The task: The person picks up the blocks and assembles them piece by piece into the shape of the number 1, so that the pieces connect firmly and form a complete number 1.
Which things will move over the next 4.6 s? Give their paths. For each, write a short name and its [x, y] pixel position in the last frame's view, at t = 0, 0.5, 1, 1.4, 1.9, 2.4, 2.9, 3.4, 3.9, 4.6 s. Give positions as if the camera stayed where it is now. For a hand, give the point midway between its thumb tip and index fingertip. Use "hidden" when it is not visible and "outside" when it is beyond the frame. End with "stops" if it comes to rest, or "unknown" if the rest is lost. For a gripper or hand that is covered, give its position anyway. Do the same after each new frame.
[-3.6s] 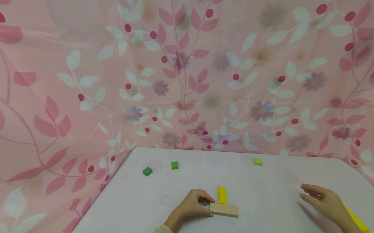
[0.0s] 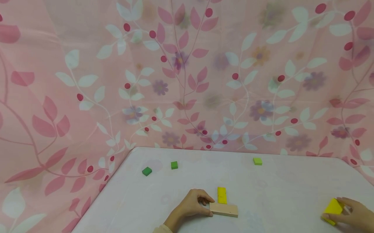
yellow triangular block: hidden hidden [327, 205] [324, 201] [319, 199] [313, 197] [309, 195] [302, 192] [294, 189] [283, 185]

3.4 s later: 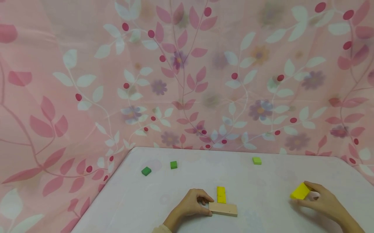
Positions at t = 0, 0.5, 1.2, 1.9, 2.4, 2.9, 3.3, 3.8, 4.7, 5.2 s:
yellow triangular block: [300, 192] [293, 188] [283, 185] [275, 181] [269, 179] [265, 177] [260, 177] [251, 175] [241, 173] [237, 174]
right hand: [302, 191] [293, 189] [283, 185] [275, 182] [269, 180] [264, 179] [259, 178] [250, 176] [240, 175] [235, 175]

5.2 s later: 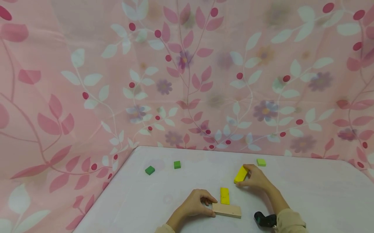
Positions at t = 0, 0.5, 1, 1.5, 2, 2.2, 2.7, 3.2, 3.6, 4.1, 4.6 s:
yellow triangular block: [241, 175] [236, 172] [231, 172] [227, 174] [225, 176] stops
right hand: [239, 176] [235, 175] [229, 173] [225, 174] [223, 175] [222, 177] [221, 178] stops

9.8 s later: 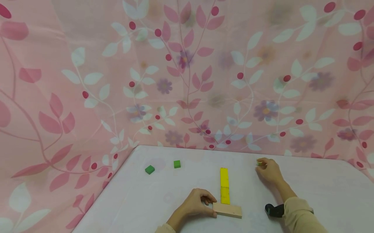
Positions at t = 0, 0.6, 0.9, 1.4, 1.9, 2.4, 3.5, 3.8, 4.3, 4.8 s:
light green square block: [260, 162] [261, 161] [260, 161] [256, 163] [247, 163] [239, 165] [228, 165] stops
right hand: [257, 166] [260, 161] [260, 162] [257, 164] [247, 165] [240, 166] [228, 167] stops

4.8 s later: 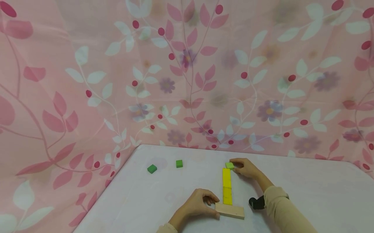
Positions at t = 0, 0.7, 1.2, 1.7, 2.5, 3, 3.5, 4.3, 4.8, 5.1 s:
green square block: [179, 164] [179, 164] [179, 164] [179, 164] [184, 165] [192, 166] [197, 167] [208, 167] [216, 168] [217, 168]
left hand: [219, 209] [206, 193] [185, 171] [177, 164] [182, 167] [190, 169] [196, 169] [206, 170] [214, 170] [215, 169]

